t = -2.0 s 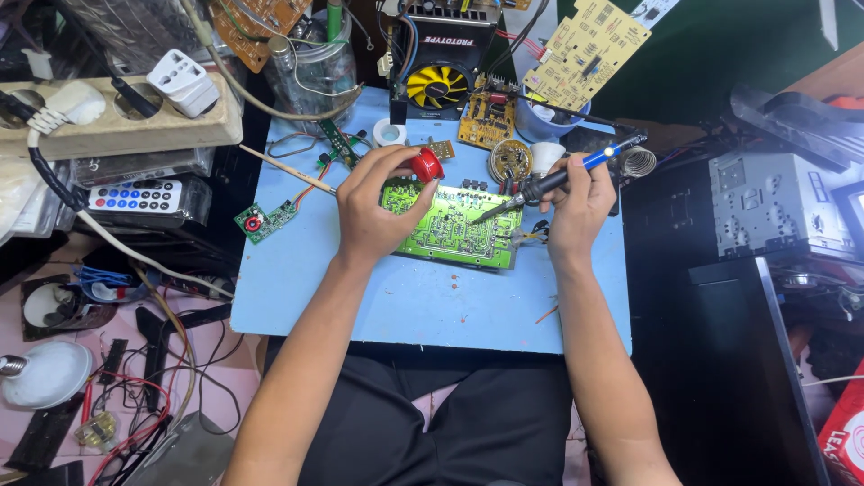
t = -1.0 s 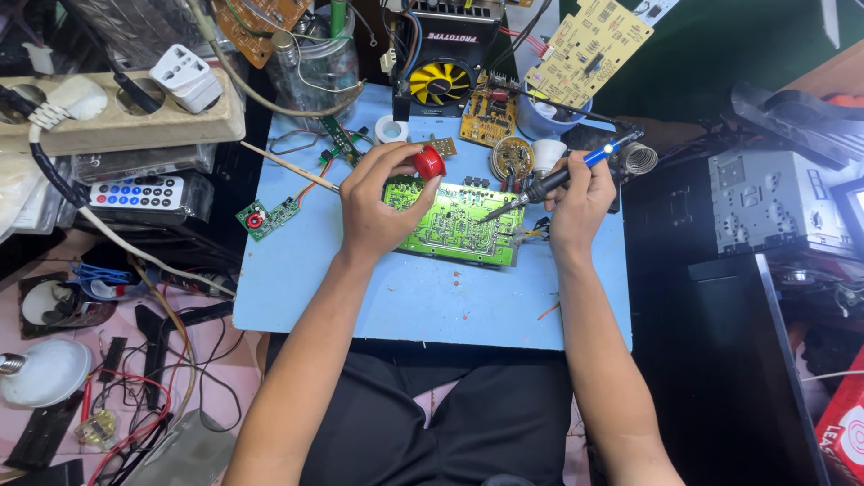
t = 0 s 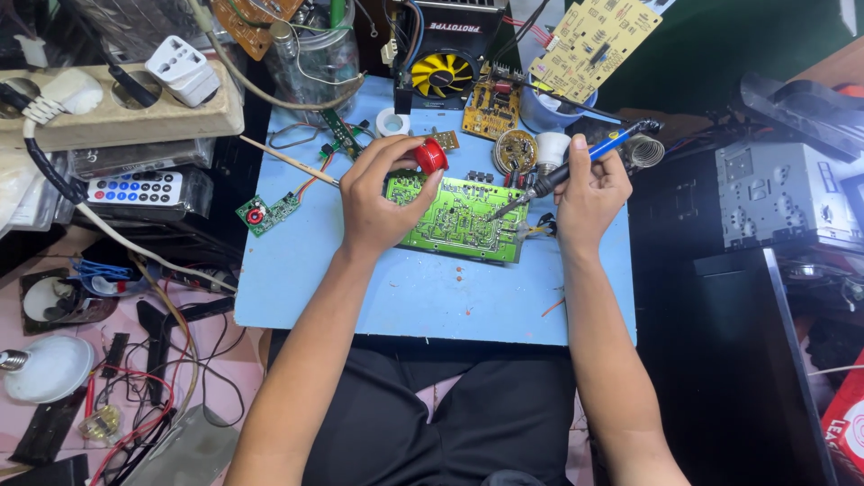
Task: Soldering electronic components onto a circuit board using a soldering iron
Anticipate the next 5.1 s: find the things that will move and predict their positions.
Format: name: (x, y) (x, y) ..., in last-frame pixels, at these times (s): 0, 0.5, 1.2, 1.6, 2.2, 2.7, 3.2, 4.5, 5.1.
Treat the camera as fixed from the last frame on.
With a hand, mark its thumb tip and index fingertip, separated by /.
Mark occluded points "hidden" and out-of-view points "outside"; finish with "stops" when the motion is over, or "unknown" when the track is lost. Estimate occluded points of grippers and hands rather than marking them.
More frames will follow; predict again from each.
left hand: (440, 171)/(422, 143) (439, 172)/(422, 143) (437, 172)/(418, 143) (442, 173)/(422, 145) (450, 182)/(435, 153) stops

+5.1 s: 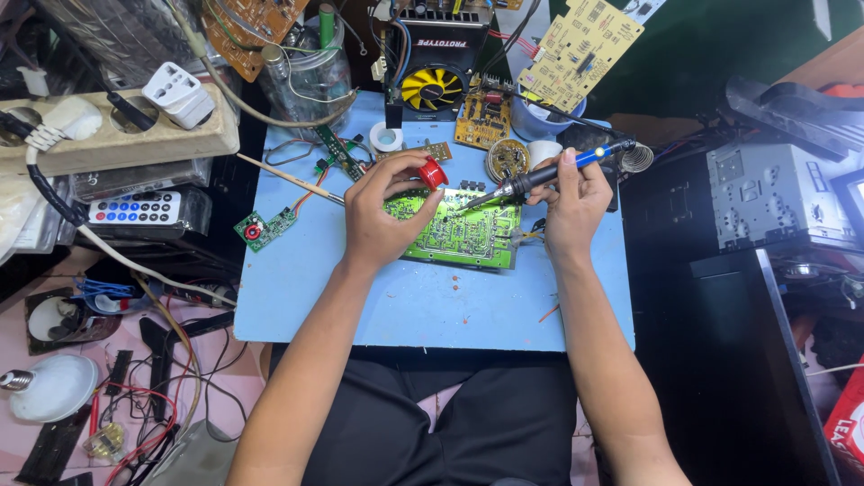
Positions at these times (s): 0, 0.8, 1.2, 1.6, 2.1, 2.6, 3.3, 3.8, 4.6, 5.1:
right hand: (570, 151)/(552, 160) (572, 151)/(551, 159) (574, 151)/(555, 159) (568, 150)/(553, 160) (558, 151)/(547, 163) (560, 152)/(547, 162) (563, 151)/(547, 161) (569, 150)/(552, 161) (593, 153)/(570, 135) (592, 153)/(572, 133)

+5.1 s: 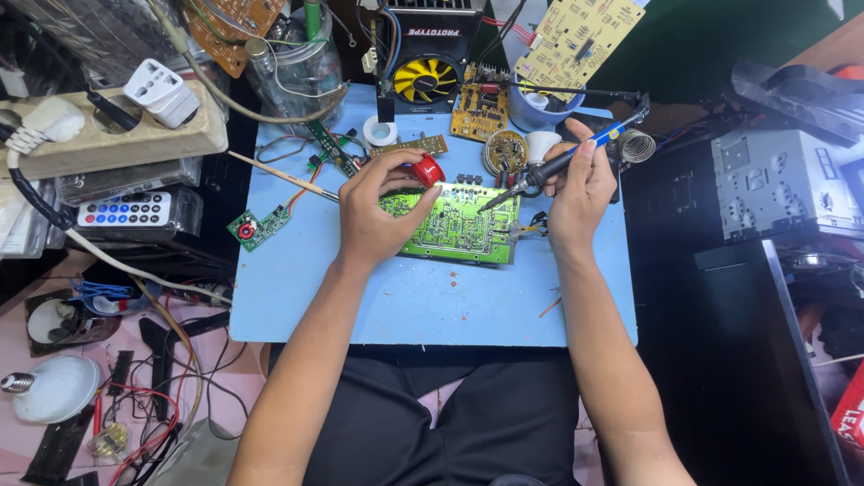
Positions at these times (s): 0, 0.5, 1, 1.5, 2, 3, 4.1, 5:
right hand: (591, 144)/(570, 123) (594, 143)/(568, 126) (595, 144)/(568, 131) (593, 143)/(566, 134) (584, 142)/(561, 139) (584, 141)/(562, 144) (592, 145)/(567, 138) (594, 144)/(568, 137)

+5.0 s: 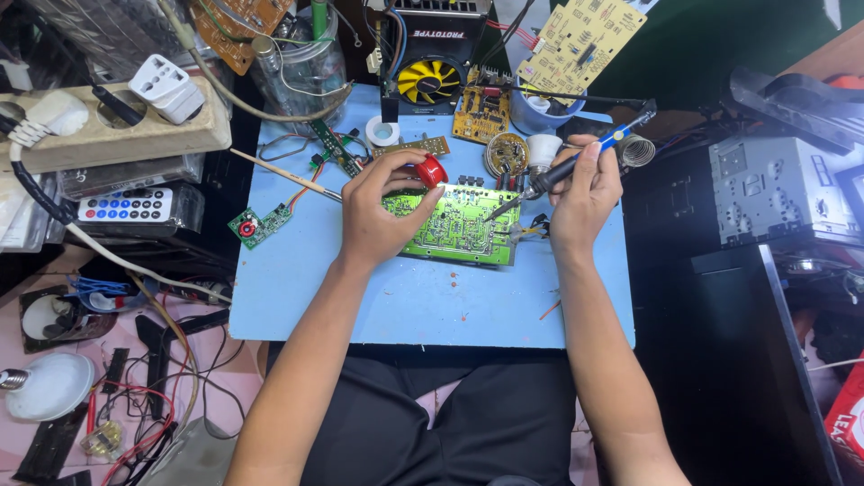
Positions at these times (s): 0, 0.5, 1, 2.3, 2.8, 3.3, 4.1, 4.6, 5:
blue and black soldering iron: (570, 165) (566, 166) (573, 166) (579, 166) (589, 165) (585, 165) stops
red solder wire spool: (431, 173) (430, 173) (428, 172) (428, 171) (395, 154) (388, 159) (392, 157) (382, 150) (390, 148)
left hand: (440, 191)/(423, 165) (441, 192)/(425, 165) (439, 190)/(422, 163) (439, 188)/(420, 163) (415, 170)/(386, 151) (405, 175)/(377, 156) (408, 169)/(382, 143) (399, 163)/(372, 139) (397, 179)/(380, 134)
right hand: (596, 147)/(570, 140) (590, 147)/(565, 142) (599, 147)/(575, 142) (607, 150)/(584, 145) (620, 153)/(597, 144) (614, 148)/(593, 141) (610, 148)/(588, 141) stops

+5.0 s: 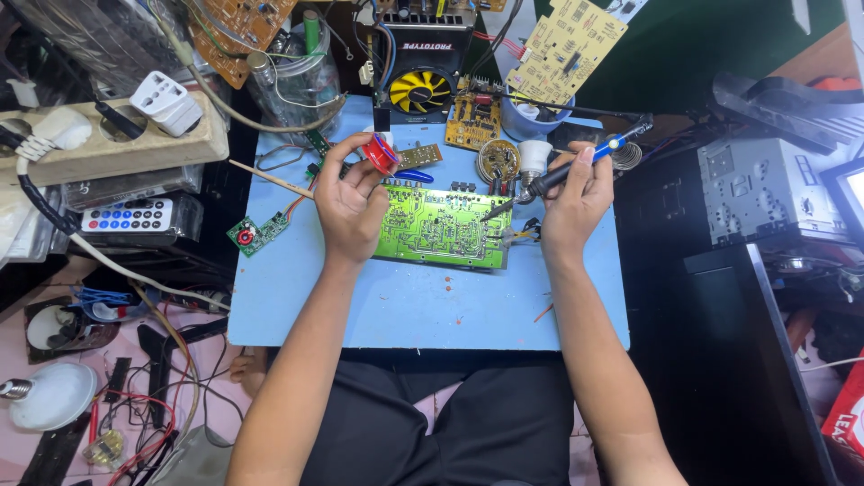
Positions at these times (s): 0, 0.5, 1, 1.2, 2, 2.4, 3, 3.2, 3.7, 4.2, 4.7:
red solder wire spool: (381, 155) (392, 161) (395, 153) (395, 157) (396, 163) (396, 155) (388, 162) (384, 163) (380, 160) (385, 161) (387, 164)
left hand: (388, 185)/(371, 142) (411, 180)/(386, 146) (403, 187)/(388, 135) (411, 181)/(389, 138) (410, 181)/(394, 145) (406, 182)/(390, 140) (400, 172)/(384, 151) (387, 168)/(379, 153) (380, 163)/(375, 158) (383, 168)/(378, 155) (396, 186)/(384, 155)

